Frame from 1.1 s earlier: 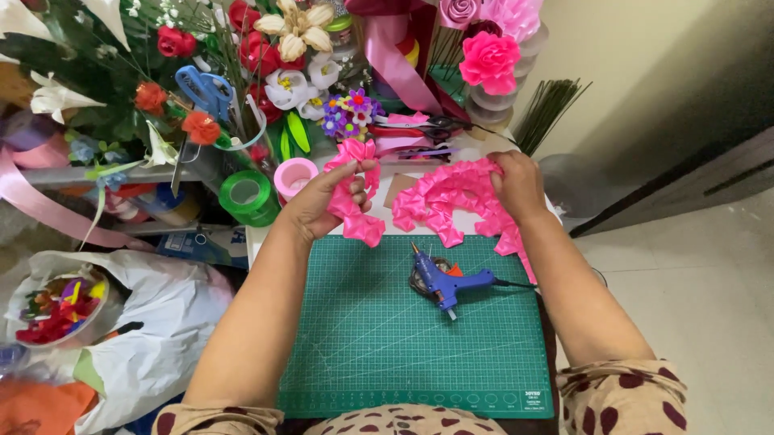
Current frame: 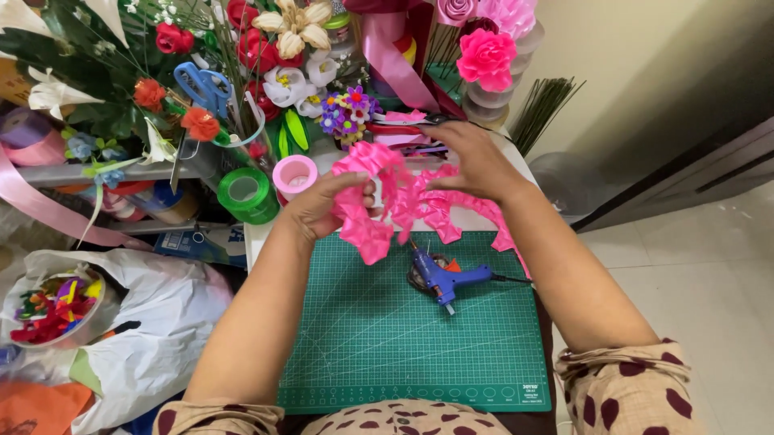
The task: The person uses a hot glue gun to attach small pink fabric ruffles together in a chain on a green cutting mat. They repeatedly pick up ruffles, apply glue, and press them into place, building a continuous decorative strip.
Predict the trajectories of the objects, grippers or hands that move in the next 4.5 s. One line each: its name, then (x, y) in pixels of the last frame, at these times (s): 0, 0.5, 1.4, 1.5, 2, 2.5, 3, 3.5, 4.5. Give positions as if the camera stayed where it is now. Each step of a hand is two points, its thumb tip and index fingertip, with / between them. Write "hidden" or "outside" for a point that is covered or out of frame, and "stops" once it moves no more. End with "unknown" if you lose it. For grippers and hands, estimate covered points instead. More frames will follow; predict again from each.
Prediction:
bunch of pink ruffled ribbon strips: (363, 199) (332, 174) (346, 173) (345, 182) (346, 196) (337, 181) (337, 188) (350, 205) (345, 193)
pink ruffled ribbon strip: hidden (465, 174) (374, 168) (356, 170) hidden hidden hidden hidden hidden
pink ruffled ribbon strip: hidden hidden hidden hidden hidden (456, 185) (449, 179) (381, 192) hidden
left hand: (367, 179)/(371, 174) (342, 149)/(351, 147) (322, 140)/(372, 152) (310, 141)/(371, 163) (347, 166)/(354, 172) (338, 155)/(348, 154) (344, 165)/(349, 162) (307, 163)/(377, 166) (351, 198)/(360, 173)
right hand: (424, 190)/(424, 131) (487, 198)/(490, 178) (399, 153)/(388, 125) (392, 145)/(375, 121) (459, 174)/(454, 152) (469, 207)/(473, 200) (464, 171)/(456, 165) (384, 187)/(370, 175) (482, 194)/(484, 174)

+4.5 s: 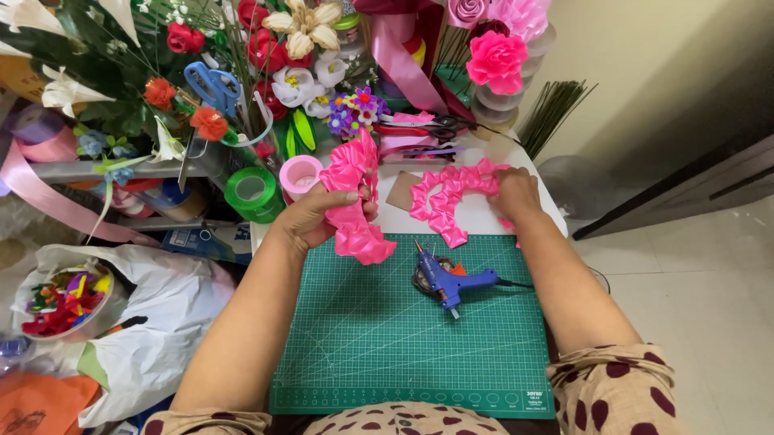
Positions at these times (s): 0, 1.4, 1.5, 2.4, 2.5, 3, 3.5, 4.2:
bunch of pink ruffled ribbon strips: (352, 197) (364, 206) (359, 202) (423, 189) (434, 189) (480, 186) (490, 205) (472, 205)
pink ruffled ribbon strip: (466, 181) (385, 172) hidden hidden hidden hidden hidden hidden
left hand: (358, 202)/(367, 176) (361, 200)/(375, 182) (355, 192)/(368, 178) (431, 214)/(447, 183) (434, 211)/(457, 186) (465, 175)/(467, 177) (470, 198)/(462, 185) (292, 58)/(207, 23)
right hand: (489, 199)/(492, 178) (399, 181)/(387, 137) (430, 168)/(425, 134) (433, 217)/(435, 124) (442, 215)/(436, 140) (504, 199)/(500, 178) (506, 214)/(515, 193) (512, 237)/(532, 204)

